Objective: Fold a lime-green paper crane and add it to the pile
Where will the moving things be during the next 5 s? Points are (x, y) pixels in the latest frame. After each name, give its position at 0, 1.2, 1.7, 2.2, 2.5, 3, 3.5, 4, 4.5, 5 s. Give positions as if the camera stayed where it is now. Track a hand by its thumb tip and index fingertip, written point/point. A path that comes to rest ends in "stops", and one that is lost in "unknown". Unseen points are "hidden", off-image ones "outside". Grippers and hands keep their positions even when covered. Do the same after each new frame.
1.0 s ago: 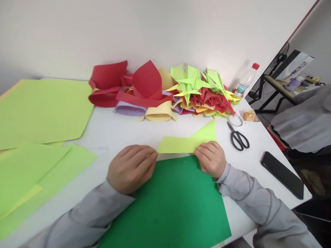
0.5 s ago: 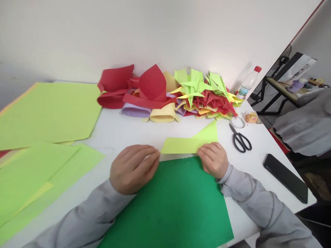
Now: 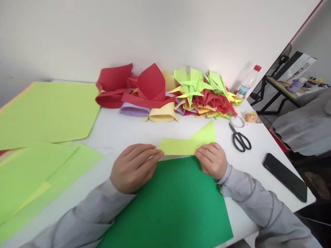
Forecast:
partly folded lime-green paper: (187, 145) (183, 150) (178, 143) (180, 139) (180, 139) (172, 151) (175, 152) (188, 143) (185, 145) (173, 151)
left hand: (158, 156)/(164, 157) (169, 164)/(175, 164) (158, 152)/(164, 153) (145, 144)/(147, 145) (147, 144)/(146, 147) (175, 168)/(181, 167) (177, 172)/(182, 171) (160, 155)/(163, 156) (165, 159)/(169, 159) (175, 170)/(180, 169)
right hand: (200, 156)/(194, 156) (190, 163)/(187, 163) (203, 153)/(199, 152) (205, 149)/(202, 150) (203, 148)/(204, 151) (187, 167)/(187, 166) (185, 170)/(187, 170) (202, 152)/(199, 153) (196, 160)/(193, 159) (189, 168)/(187, 167)

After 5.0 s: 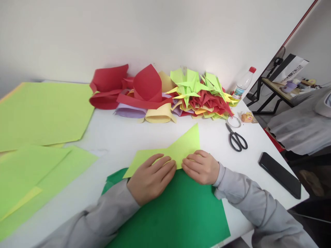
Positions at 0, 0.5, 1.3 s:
partly folded lime-green paper: (170, 152) (161, 150) (166, 148)
left hand: (172, 171)/(177, 169) (162, 165)/(168, 162) (166, 177)/(171, 185)
right hand: (186, 169)/(184, 168) (199, 155)/(196, 155) (206, 148)/(200, 150)

